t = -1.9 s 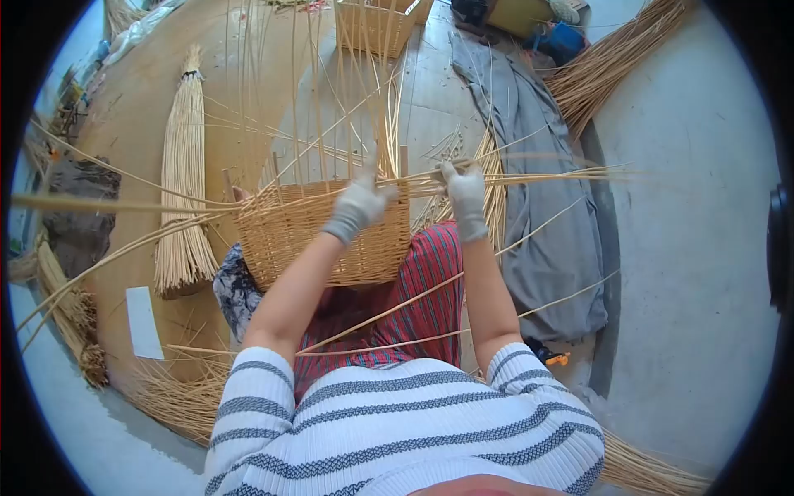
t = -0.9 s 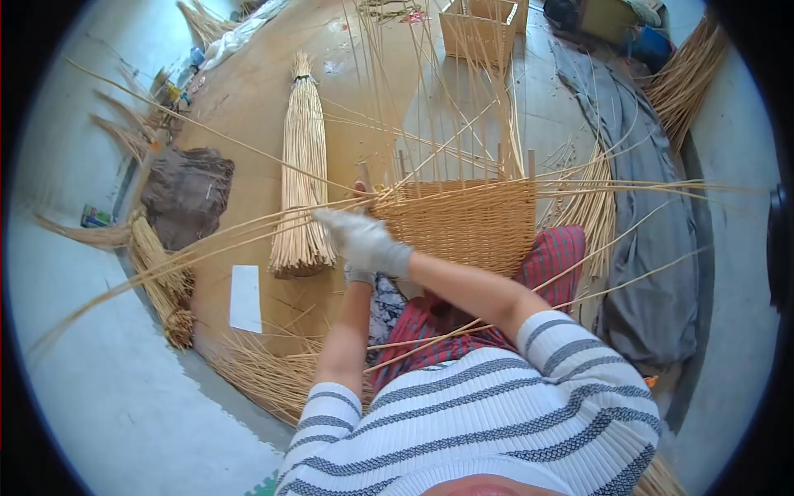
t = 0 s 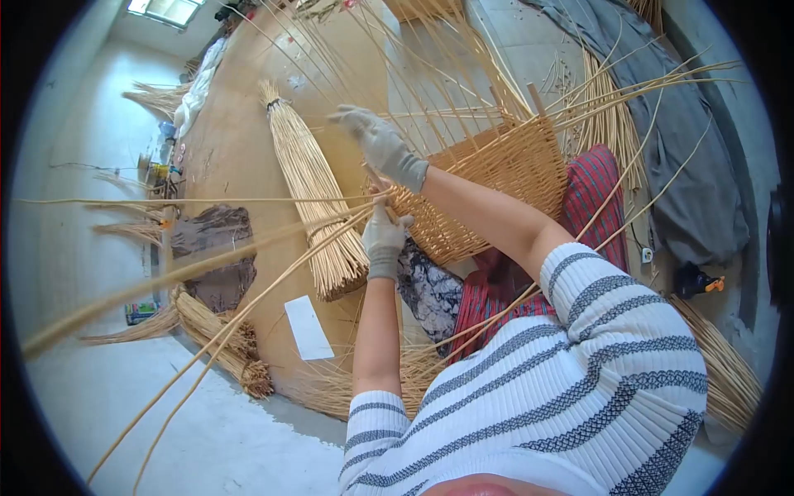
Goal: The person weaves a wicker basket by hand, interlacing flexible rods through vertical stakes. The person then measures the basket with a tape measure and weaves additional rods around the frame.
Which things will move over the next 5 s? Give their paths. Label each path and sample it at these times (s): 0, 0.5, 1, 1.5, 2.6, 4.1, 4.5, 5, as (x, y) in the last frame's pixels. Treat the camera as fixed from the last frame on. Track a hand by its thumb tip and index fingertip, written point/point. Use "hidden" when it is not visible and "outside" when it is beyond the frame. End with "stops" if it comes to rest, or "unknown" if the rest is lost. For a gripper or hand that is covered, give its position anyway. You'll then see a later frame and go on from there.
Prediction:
long thin willow rod: hidden (559, 114) (568, 108) (562, 104) (587, 86) hidden hidden hidden
long thin willow rod: (217, 339) (217, 339) (217, 339) (217, 339) (217, 339) (217, 339) (345, 323) (567, 118)
left hand: (409, 218)/(386, 202) (412, 213)/(393, 201) (416, 168)/(416, 174) (425, 174)/(416, 177) (460, 146)/(464, 157) (417, 188)/(407, 186) (376, 221)/(376, 223) (398, 197)/(388, 184)
right hand: (341, 128)/(335, 117) (465, 132)/(458, 137) (384, 118)/(369, 117) (496, 125)/(494, 120) (461, 96)/(453, 77) (533, 152)/(529, 118) (424, 265)/(398, 250) (460, 151)/(459, 148)

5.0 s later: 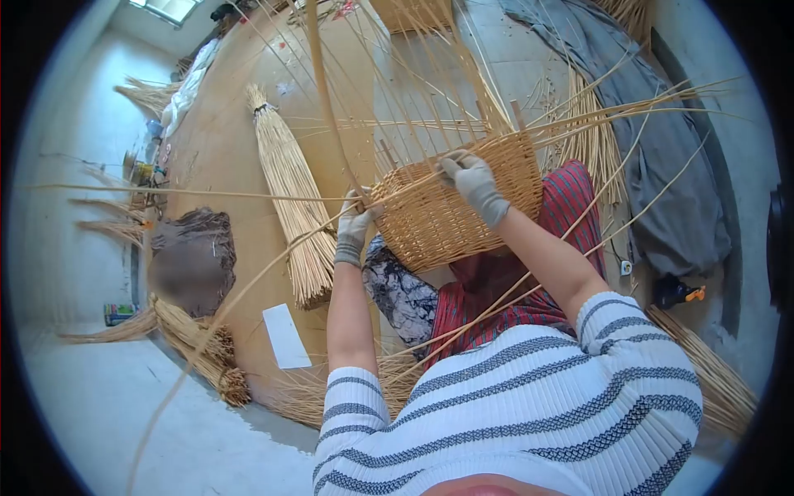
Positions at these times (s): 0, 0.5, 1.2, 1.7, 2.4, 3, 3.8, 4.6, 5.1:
long thin willow rod: (546, 129) (512, 99) (543, 124) (546, 121) (560, 109) (582, 95) (604, 79) (608, 85) hidden
left hand: (378, 206)/(369, 193) (386, 198)/(368, 192) (377, 196)/(367, 192) (407, 170)/(409, 170) (430, 163)/(415, 173) (456, 147)/(449, 156) (501, 129)/(494, 132) (532, 162)/(509, 110) (455, 127)/(458, 117)
right hand: (441, 162)/(440, 159) (429, 164)/(432, 163) (385, 135)/(385, 116) (464, 155)/(467, 151) (459, 141)/(457, 139) (446, 88)/(436, 70) (537, 97)/(541, 91) (570, 123)/(570, 119) (475, 97)/(463, 63)

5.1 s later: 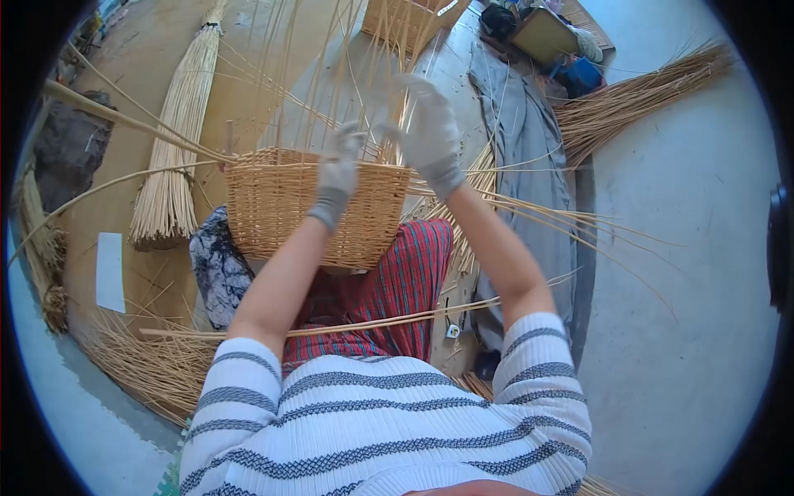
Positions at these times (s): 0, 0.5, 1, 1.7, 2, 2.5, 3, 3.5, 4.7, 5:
long thin willow rod: (130, 122) (130, 122) (43, 180) (418, 189) (377, 161) (400, 180) (499, 184) (404, 163) (461, 191) (464, 197)
left hand: (353, 136)/(361, 129) (463, 124)/(459, 98) (229, 167)/(214, 165) (248, 184)/(234, 168) (249, 184)/(232, 164) (273, 173)/(262, 175) (275, 169)/(265, 167) (284, 159)/(265, 173) (317, 168)/(308, 180) (330, 169)/(316, 172)
right hand: (388, 119)/(401, 85) (408, 159)/(425, 160) (320, 171)/(328, 148) (345, 143)/(351, 139) (350, 162)/(350, 159) (287, 96)/(285, 69) (280, 98)/(288, 58) (343, 174)/(341, 171) (325, 128)/(357, 103) (408, 171)/(402, 172)

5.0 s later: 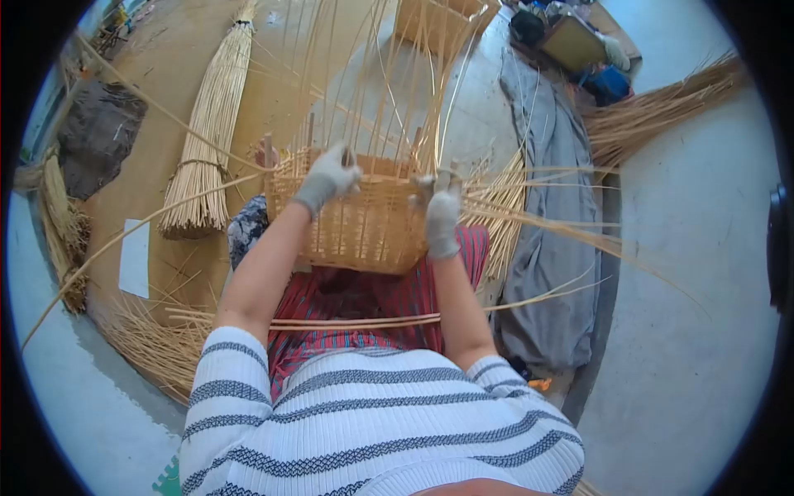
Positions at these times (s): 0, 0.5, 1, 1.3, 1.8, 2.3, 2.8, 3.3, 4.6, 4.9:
long thin willow rod: (509, 186) (531, 203) (531, 218) hidden hidden hidden hidden hidden hidden hidden
long thin willow rod: (130, 231) (130, 231) (130, 231) (130, 231) (202, 286) (435, 159) (421, 170) (449, 176) (511, 182) (513, 193)
left hand: (369, 166)/(355, 168) (400, 161)/(389, 164) (417, 173)/(406, 181) (309, 175)/(307, 167) (216, 138)/(260, 142) (269, 163)/(276, 155) (291, 178)/(278, 179) (287, 174)/(280, 171) (342, 144)/(330, 134) (376, 164)/(367, 166)
right hand: (445, 171)/(439, 172) (470, 186)/(474, 186) (483, 199)/(487, 192) (426, 188)/(440, 172) (220, 281)/(218, 266) (356, 166)/(356, 163) (323, 164)/(324, 158) (359, 167)/(370, 150) (433, 172)/(440, 173) (412, 113)/(425, 86)

